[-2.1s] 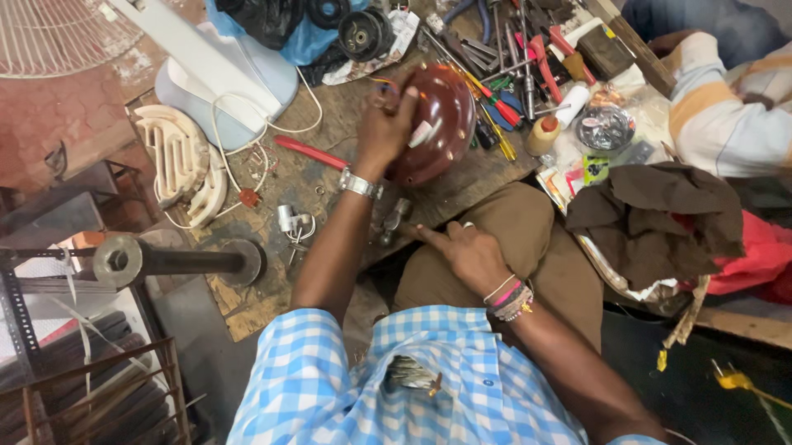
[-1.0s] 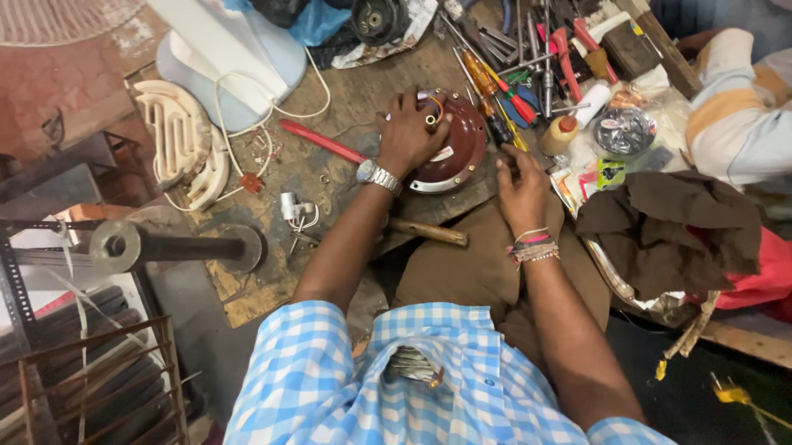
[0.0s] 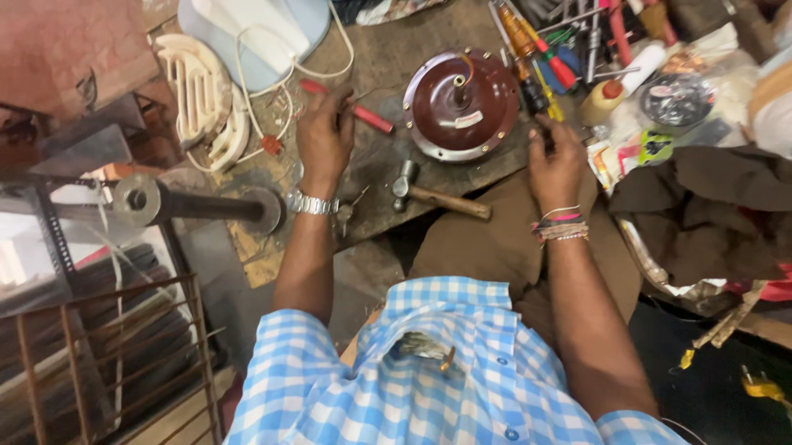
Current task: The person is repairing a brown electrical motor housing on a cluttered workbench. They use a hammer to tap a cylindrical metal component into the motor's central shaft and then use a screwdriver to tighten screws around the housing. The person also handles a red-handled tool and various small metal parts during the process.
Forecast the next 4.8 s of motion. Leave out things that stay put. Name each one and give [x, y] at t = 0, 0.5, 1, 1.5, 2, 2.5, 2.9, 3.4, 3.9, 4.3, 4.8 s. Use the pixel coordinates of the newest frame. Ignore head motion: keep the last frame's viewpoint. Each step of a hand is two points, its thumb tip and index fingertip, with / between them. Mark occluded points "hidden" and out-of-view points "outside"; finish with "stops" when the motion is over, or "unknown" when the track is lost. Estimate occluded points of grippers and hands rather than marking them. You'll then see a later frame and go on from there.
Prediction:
left hand: [350, 108]/[349, 92] [318, 125]/[316, 115] [361, 178]/[364, 176] [369, 185]/[361, 182] [489, 137]/[486, 131] [486, 95]/[427, 37] [492, 94]/[448, 49] [490, 92]/[455, 54] stops
right hand: [535, 133]/[540, 119] [537, 134]/[540, 122] [534, 136]/[535, 127] [531, 137]/[531, 127] [498, 151]/[501, 128] [541, 127]/[542, 118] [530, 128]/[530, 120] [530, 127]/[529, 118] [532, 121]/[532, 111] [527, 89]/[527, 86] [519, 92]/[519, 74]

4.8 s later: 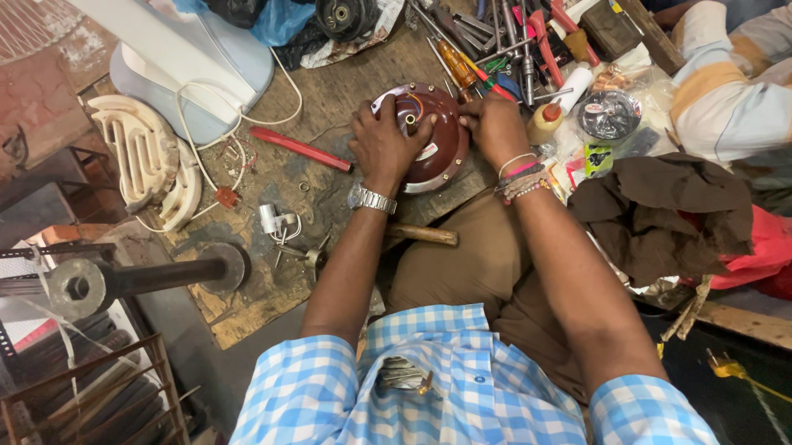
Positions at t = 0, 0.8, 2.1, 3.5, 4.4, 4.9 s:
left hand: [434, 122]/[393, 97] [432, 121]/[393, 96] [430, 124]/[391, 95] [431, 122]/[388, 97] [420, 113]/[413, 103] [399, 75]/[398, 63]
right hand: [462, 123]/[459, 106] [459, 119]/[459, 112] [462, 103]/[477, 107] [463, 121]/[471, 115] [468, 156]/[469, 144] [470, 155]/[469, 146]

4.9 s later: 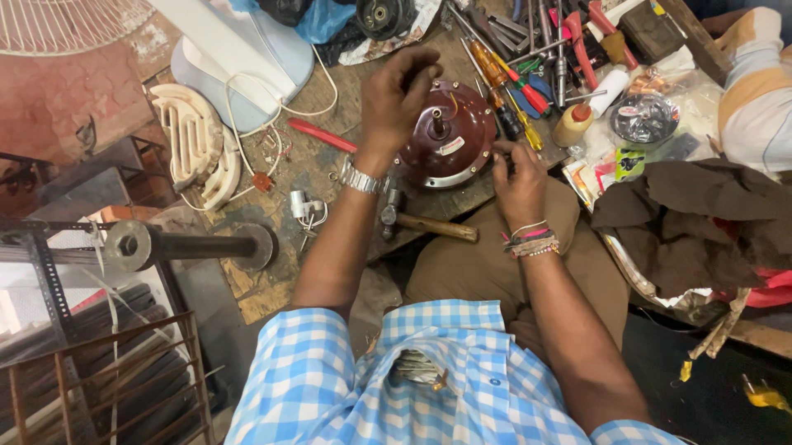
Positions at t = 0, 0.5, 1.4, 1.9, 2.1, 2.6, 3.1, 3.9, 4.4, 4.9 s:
left hand: [432, 72]/[433, 60] [432, 140]/[427, 110] [437, 130]/[430, 108] [438, 129]/[433, 107] [442, 134]/[436, 108] [285, 149]/[277, 159] [312, 167]/[312, 159] [386, 172]/[380, 171] [406, 207]/[407, 197] [424, 263]/[398, 271]
right hand: [498, 156]/[498, 147] [463, 126]/[446, 105] [436, 106]/[443, 96] [444, 117]/[442, 105] [439, 120]/[435, 105] [488, 161]/[491, 145] [487, 163]/[492, 147] [489, 162]/[492, 147] [489, 162]/[491, 147] [484, 162]/[485, 151]

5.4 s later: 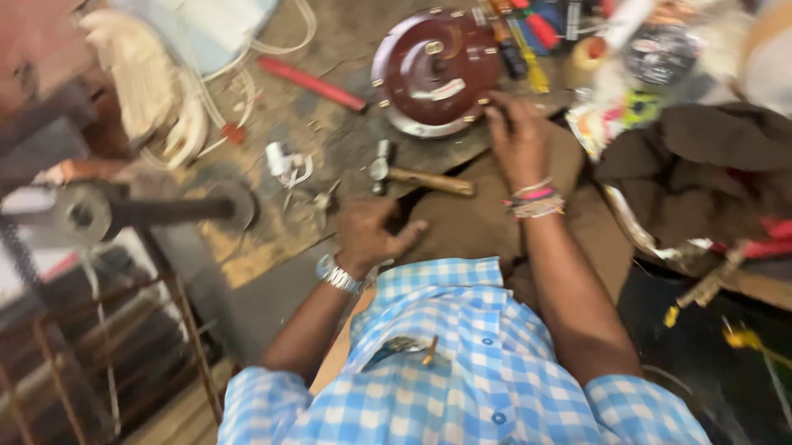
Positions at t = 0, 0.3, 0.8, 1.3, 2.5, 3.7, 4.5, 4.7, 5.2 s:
brown round motor housing: [436, 72] [436, 72] [436, 72] [436, 72] [419, 83] [432, 85] stops
dark brown cloth: [697, 174] [697, 174] outside outside [721, 143] stops
left hand: [423, 221]/[392, 224] [413, 194]/[404, 176] [418, 191]/[411, 166] [400, 183]/[395, 167] [360, 52]/[363, 46] [364, 63]/[362, 74] [340, 202]/[322, 184] [334, 207]/[323, 193] [330, 213]/[329, 198]
right hand: [491, 110]/[494, 94] [532, 141]/[546, 116] outside outside [461, 104]/[462, 86] [460, 131]/[480, 86] [474, 118]/[527, 72] [483, 125]/[540, 81] [482, 130]/[525, 86]

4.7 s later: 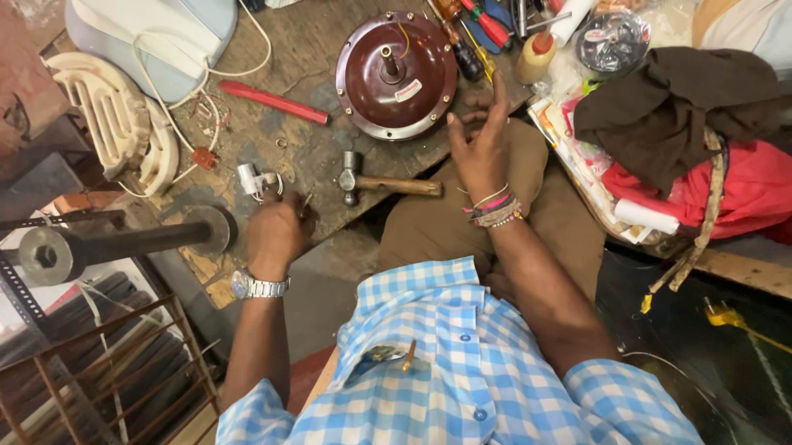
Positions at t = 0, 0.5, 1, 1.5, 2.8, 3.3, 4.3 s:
wooden-handled hammer: [389, 184] [389, 184] [389, 184] [419, 184] [392, 168] stops
small metal bearing puller: [303, 204] [303, 203] [315, 189] [298, 197] stops
left hand: [312, 215]/[299, 202] [307, 221]/[305, 207] [308, 192]/[284, 176] [401, 167]/[366, 128] [370, 190]/[363, 166] [391, 200]/[366, 160] [389, 177]/[371, 146]
right hand: [449, 120]/[498, 72] [449, 125]/[484, 78] [452, 129]/[477, 85] [461, 119]/[479, 84] [461, 119]/[471, 94] [452, 155]/[457, 133] [409, 317]/[418, 303]

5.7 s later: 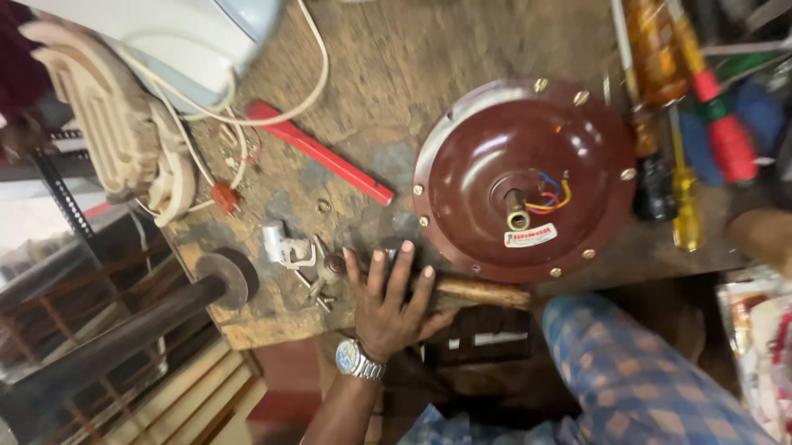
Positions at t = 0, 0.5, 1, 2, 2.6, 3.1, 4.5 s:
brown round motor housing: [525, 180] [525, 180] [525, 180] [454, 112] [451, 92] [417, 75] [426, 70]
dark metal cylindrical pipe: hidden hidden [541, 211] [567, 163] [544, 112] [495, 33] [475, 38]
left hand: [457, 305]/[429, 266] [456, 254]/[429, 200] [439, 190]/[427, 141] [506, 77]/[498, 52] [468, 64]/[476, 47] [462, 66]/[460, 55] [483, 66]/[472, 39]
right hand: [467, 266]/[476, 267] [468, 266]/[477, 267] [539, 225]/[548, 206] [562, 163]/[602, 132] [543, 122]/[566, 89] [500, 43]/outside [487, 48]/[485, 17]

